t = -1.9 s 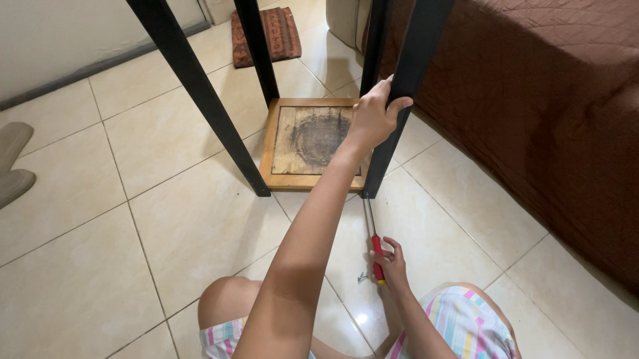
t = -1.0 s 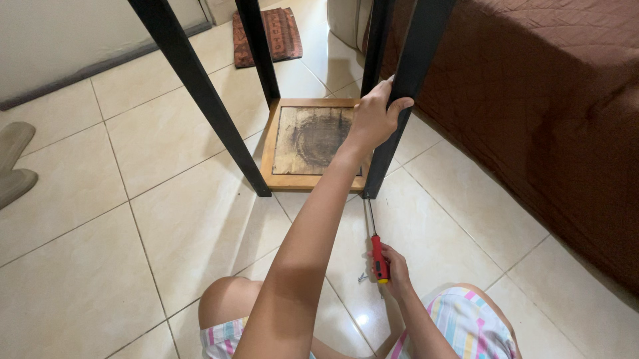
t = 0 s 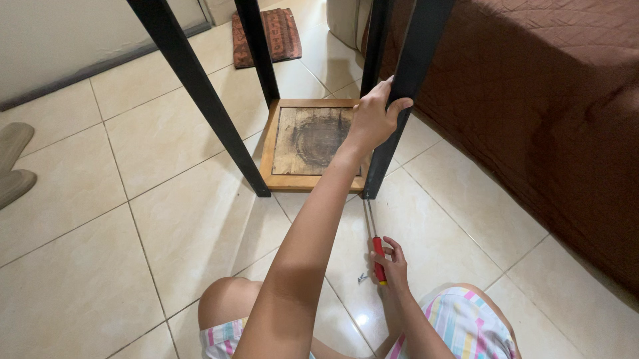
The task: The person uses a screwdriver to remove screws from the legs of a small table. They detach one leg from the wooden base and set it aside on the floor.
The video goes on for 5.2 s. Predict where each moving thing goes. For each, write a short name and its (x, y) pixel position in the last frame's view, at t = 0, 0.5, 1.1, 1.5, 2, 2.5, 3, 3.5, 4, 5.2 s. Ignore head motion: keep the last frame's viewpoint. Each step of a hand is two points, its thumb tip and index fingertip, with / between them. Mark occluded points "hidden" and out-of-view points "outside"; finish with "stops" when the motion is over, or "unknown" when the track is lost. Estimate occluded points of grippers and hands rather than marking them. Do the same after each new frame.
right hand: (373, 253)/(383, 239) (373, 254)/(375, 243) (379, 255)/(374, 243) (380, 251)/(373, 250) (373, 256)/(383, 243) (369, 256)/(369, 250) (380, 248)/(377, 248) (373, 253)/(378, 246) (379, 252)/(372, 244) (377, 249)/(379, 247)

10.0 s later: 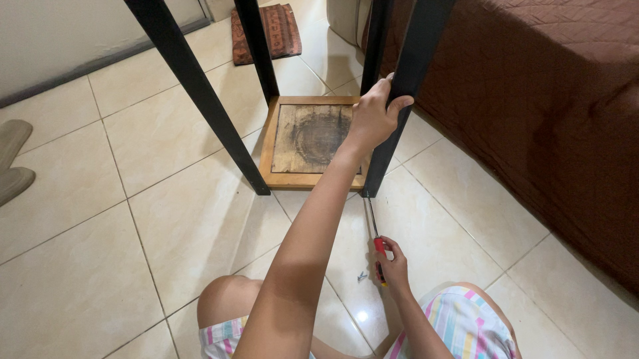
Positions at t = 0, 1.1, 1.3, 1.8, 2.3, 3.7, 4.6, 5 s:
red-handled screwdriver: (378, 243) (378, 243) (379, 244) (378, 244) (376, 244) (373, 245) (381, 245) (392, 247)
left hand: (411, 96)/(394, 79) (410, 95)/(392, 75) (410, 95)/(391, 74) (412, 95)/(392, 74) (411, 95)/(393, 75) (411, 95)/(393, 74) (412, 94)/(392, 71) (358, 157)/(341, 150)
right hand: (376, 252)/(380, 238) (376, 252)/(380, 239) (376, 253)/(379, 238) (382, 248)/(378, 240) (382, 244)/(377, 242) (372, 252)/(377, 243) (377, 256)/(382, 239) (389, 254)/(395, 242)

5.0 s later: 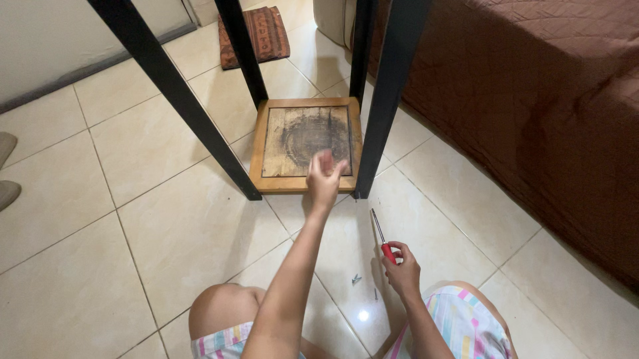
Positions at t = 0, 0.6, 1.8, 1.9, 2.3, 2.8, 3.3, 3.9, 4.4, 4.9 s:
black table leg: (387, 92) (387, 92) (424, 106) (446, 115) (490, 189) (489, 223) (475, 223) (469, 223) (472, 232) (483, 234)
small metal screw: (356, 198) (358, 196) (362, 207) (363, 212) (346, 203) (339, 200) (330, 203) (326, 206) (332, 208) (358, 269)
left hand: (349, 161)/(332, 153) (362, 198)/(354, 200) (361, 207)/(366, 212) (363, 211)/(369, 215) (347, 205)/(354, 207) (345, 199)/(342, 203) (330, 199)/(337, 211) (333, 204)/(328, 204) (331, 204)/(339, 212) (360, 266)/(359, 264)
right hand: (383, 257)/(389, 244) (386, 249)/(398, 241) (376, 137)/(400, 127) (392, 142)/(414, 127) (478, 180)/(518, 180) (476, 211)/(500, 214) (466, 211)/(470, 209) (460, 212)/(465, 211) (459, 218)/(465, 219) (482, 219)/(483, 220)

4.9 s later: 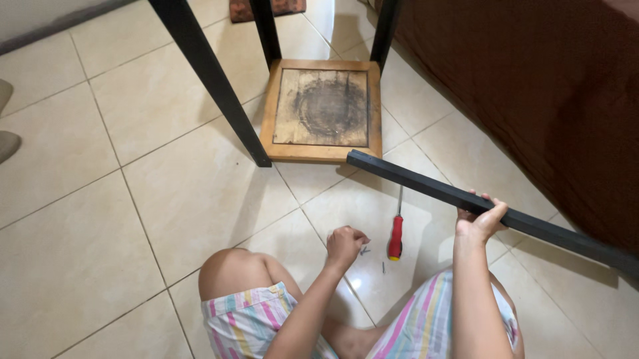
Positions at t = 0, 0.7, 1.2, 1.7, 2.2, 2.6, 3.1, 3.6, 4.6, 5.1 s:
red-handled screwdriver: (397, 222) (397, 222) (397, 222) (397, 222) (397, 222) (397, 222) (435, 199) (437, 194) (546, 117) hidden
black table leg: (496, 212) (528, 178) (578, 136) outside outside outside (562, 252) stops
small wooden table with black legs: (323, 108) (323, 108) (323, 108) (323, 108) (323, 108) (323, 108) (323, 108) (340, 85) (347, 89) (345, 94)
left hand: (367, 239)/(365, 238) (365, 246)/(356, 244) (367, 226)/(355, 224) (433, 176)/(440, 150) (432, 176)/(443, 149) (415, 179)/(417, 150) (247, 20)/(206, 6) outside/(191, 5) outside/(285, 9) (305, 8)/(286, 10)
right hand: (496, 198)/(496, 199) (505, 187)/(492, 184) (477, 182)/(467, 185) (458, 182)/(447, 185) (477, 172)/(483, 166) (488, 185)/(499, 178) (413, 222)/(431, 216) (423, 212)/(434, 206) (518, 163)/(538, 149) (606, 46)/outside

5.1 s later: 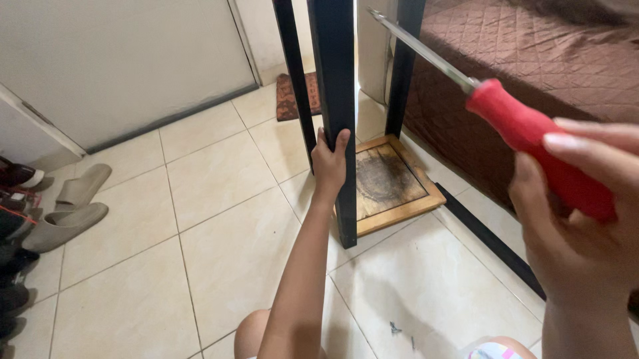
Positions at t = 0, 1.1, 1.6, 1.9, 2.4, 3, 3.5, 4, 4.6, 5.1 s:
red-handled screwdriver: (492, 103) (418, 35) (409, 36) (413, 27) (409, 27) outside (414, 17) (421, 8) outside (425, 8)
left hand: (347, 130)/(333, 128) (349, 128)/(324, 128) (349, 130)/(323, 127) (360, 136)/(333, 133) (357, 145)/(331, 127) stops
right hand: (526, 177)/(555, 156) (479, 104)/(484, 85) (446, 92)/(453, 77) (448, 59)/(498, 10) (449, 98)/(457, 71) (443, 56)/(483, 2) (459, 92)/(453, 103) (503, 96)/(483, 89) (433, 78)/(502, 3) (468, 112)/(429, 84)

